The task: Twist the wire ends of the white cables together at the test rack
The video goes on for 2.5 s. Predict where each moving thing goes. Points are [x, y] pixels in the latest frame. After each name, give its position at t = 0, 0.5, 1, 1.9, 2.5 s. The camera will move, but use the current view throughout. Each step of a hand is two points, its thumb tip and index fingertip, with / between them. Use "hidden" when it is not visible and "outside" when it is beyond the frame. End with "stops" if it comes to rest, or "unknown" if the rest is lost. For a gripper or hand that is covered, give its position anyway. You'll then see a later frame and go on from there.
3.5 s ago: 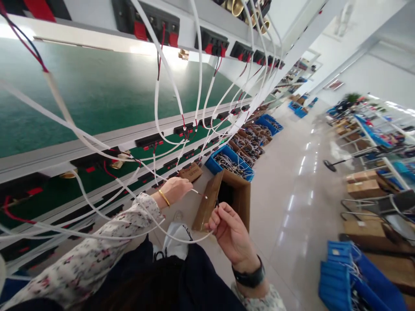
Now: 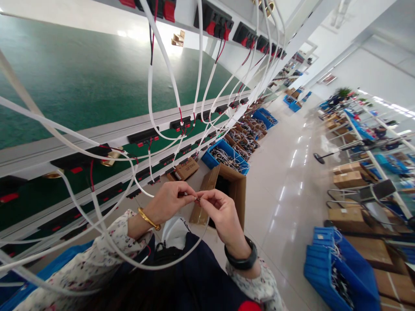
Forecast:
long white cable with red and black wire ends: [137, 265] [135, 270] [133, 272] [144, 264] [140, 253]
white cable with thin wire ends: [143, 191] [142, 191] [140, 192] [141, 197] [137, 201]
left hand: [195, 198]/[198, 200] [194, 201]/[196, 204] [192, 201]/[193, 204] [192, 199]/[194, 203] [186, 198]/[188, 203]
right hand: [200, 201]/[201, 202] [199, 207]/[200, 210] [196, 206]/[197, 208] [195, 202]/[191, 205] [187, 199]/[188, 204]

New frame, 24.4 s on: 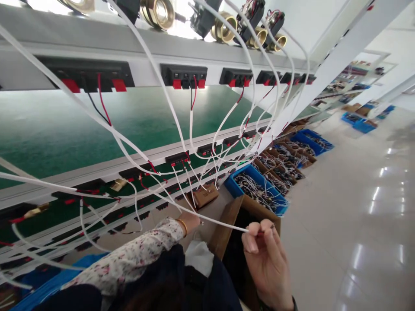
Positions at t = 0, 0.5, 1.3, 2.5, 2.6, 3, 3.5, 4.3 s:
long white cable with red and black wire ends: [196, 214] [190, 202] [178, 228] [175, 228] [174, 229] [175, 228] [175, 233] [173, 240]
white cable with thin wire ends: hidden [169, 198] [172, 195] [171, 197] [172, 194] [173, 191] stops
right hand: [267, 229]/[264, 234] [246, 211]/[246, 214] [218, 205]/[213, 207] [216, 196]/[215, 198] [216, 197]/[215, 199] [217, 197]/[216, 200] [215, 206]/[214, 209] [216, 214]/[212, 216]

